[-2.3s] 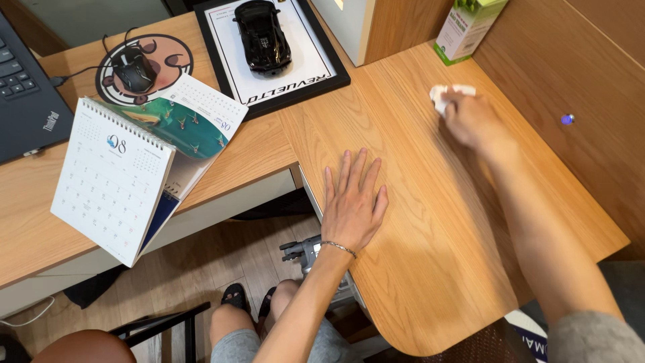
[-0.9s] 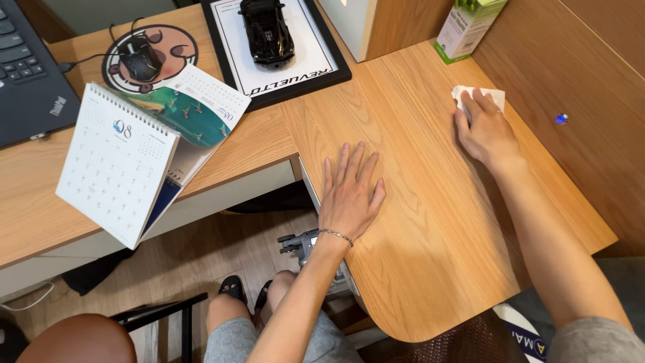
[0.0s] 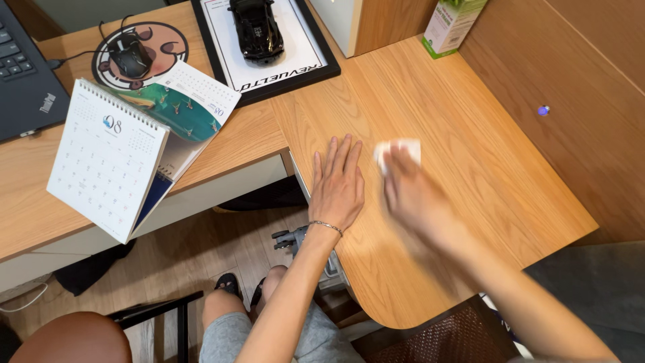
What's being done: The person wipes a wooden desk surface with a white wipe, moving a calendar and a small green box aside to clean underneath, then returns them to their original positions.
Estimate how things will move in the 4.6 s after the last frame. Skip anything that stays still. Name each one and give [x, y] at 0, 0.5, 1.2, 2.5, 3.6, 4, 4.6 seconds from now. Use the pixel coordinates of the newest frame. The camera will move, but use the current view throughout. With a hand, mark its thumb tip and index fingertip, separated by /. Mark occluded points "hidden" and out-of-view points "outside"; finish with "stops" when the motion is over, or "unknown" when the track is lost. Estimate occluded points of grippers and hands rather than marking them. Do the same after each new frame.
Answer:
white wipe: [397, 154] [425, 127] [449, 131] [513, 175] [497, 221] [531, 214] [496, 227]
right hand: [387, 185]/[388, 160] [402, 143]/[416, 121] [444, 144]/[437, 135] [516, 194]/[505, 172] [512, 242]/[493, 210] [533, 244]/[520, 208] [504, 257]/[490, 223]

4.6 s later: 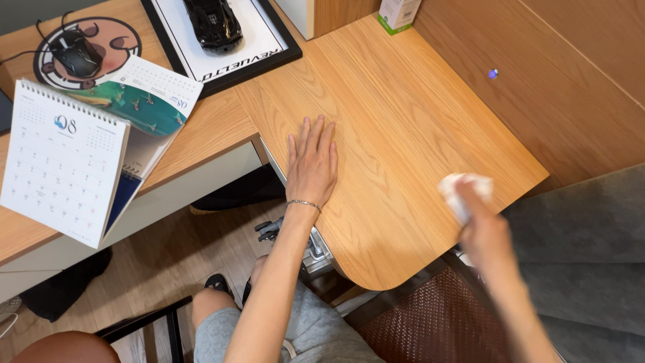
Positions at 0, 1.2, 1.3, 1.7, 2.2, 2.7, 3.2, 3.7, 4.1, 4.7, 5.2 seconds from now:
white wipe: [465, 193] [456, 131] [458, 129] [377, 192] [393, 166] [459, 112] [386, 147] [365, 159] [430, 109] [414, 111] [435, 90]
right hand: [474, 220]/[459, 190] [457, 147]/[445, 121] [445, 145]/[436, 123] [394, 211]/[381, 204] [395, 176]/[387, 186] [452, 129]/[443, 101] [392, 161]/[387, 145] [375, 177]/[357, 153] [427, 125]/[421, 105] [423, 124]/[405, 114] [440, 103]/[431, 93]

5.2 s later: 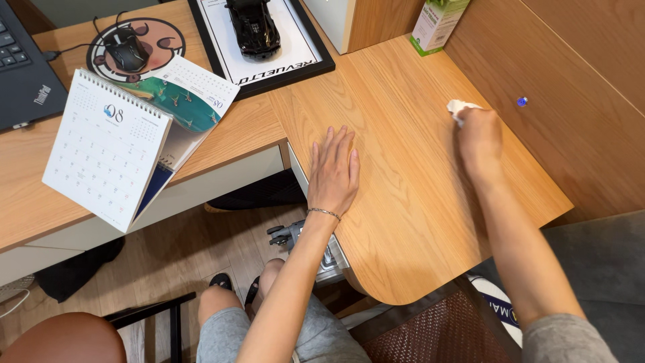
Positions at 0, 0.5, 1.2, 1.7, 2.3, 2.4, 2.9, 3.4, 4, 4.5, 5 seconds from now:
white wipe: [462, 110] [470, 107] [438, 125] [462, 102] [458, 102] [441, 109] [363, 138] [339, 157] [326, 162] [313, 91] [329, 111]
left hand: [354, 153]/[350, 134] [351, 152]/[348, 131] [318, 140]/[321, 118] [280, 135]/[284, 122] [282, 135]/[284, 115] stops
right hand: [466, 122]/[457, 112] [467, 115]/[458, 105] [442, 142]/[432, 130] [464, 112]/[455, 100] [459, 110]/[453, 101] [445, 122]/[437, 110] [371, 151]/[359, 140] [349, 179]/[339, 163] [332, 182]/[326, 165] [323, 105]/[304, 88] [338, 130]/[329, 112]

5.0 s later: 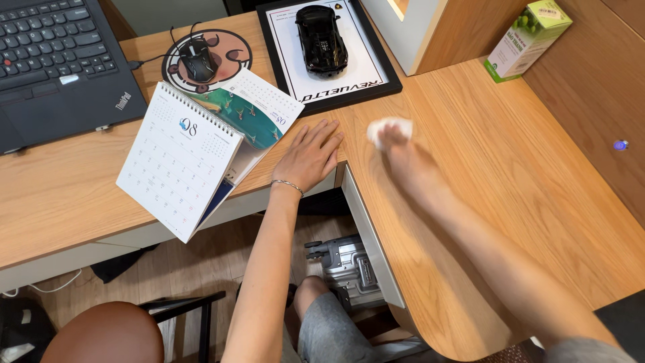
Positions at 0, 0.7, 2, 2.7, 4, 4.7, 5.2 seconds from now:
white wipe: [389, 131] [422, 96] [450, 91] [472, 84] [405, 189] [482, 146] [502, 157]
right hand: [397, 151]/[388, 132] [423, 118]/[410, 97] [454, 104]/[443, 95] [476, 100]/[464, 85] [411, 175]/[408, 186] [483, 171]/[463, 152] [504, 179]/[488, 157]

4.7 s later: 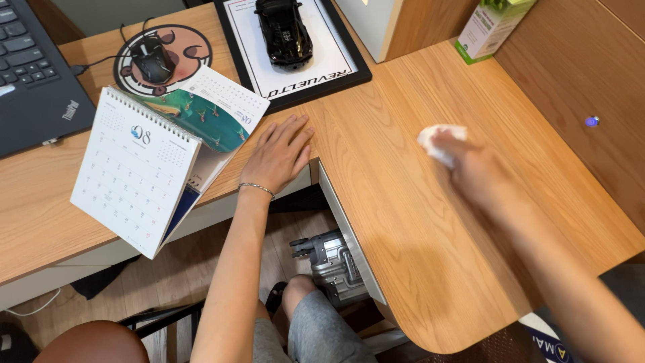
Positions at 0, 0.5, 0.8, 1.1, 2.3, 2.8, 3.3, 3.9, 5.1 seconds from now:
white wipe: [441, 141] [464, 151] [505, 97] [459, 115] [462, 98] [462, 98] [462, 98] [471, 88] [514, 144]
small green and white box: [491, 28] [491, 28] [491, 28] [491, 28] [489, 21] [451, 37] [396, 73] [403, 71] [403, 71]
right hand: [455, 161]/[435, 144] [476, 168]/[460, 146] [504, 116]/[493, 100] [474, 131]/[452, 114] [500, 31]/[522, 8] [464, 45]/[479, 21] [403, 76]/[405, 50] [468, 105]/[464, 95] [522, 171]/[513, 150]

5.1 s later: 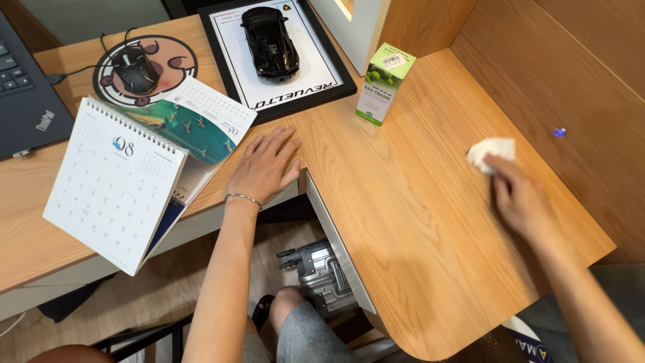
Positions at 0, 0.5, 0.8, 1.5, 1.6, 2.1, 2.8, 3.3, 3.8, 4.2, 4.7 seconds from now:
white wipe: [490, 153] [430, 142] [433, 87] [428, 67] [425, 68] [414, 105] [373, 171] [334, 143] [331, 121] [343, 213] [330, 144]
right hand: [498, 178]/[489, 159] [433, 161]/[421, 144] [433, 106]/[423, 92] [430, 87]/[415, 74] [425, 91]/[410, 74] [419, 126]/[405, 109] [375, 205]/[367, 175] [331, 172]/[327, 144] [333, 146]/[327, 121] [351, 246]/[339, 215] [325, 171]/[325, 144]

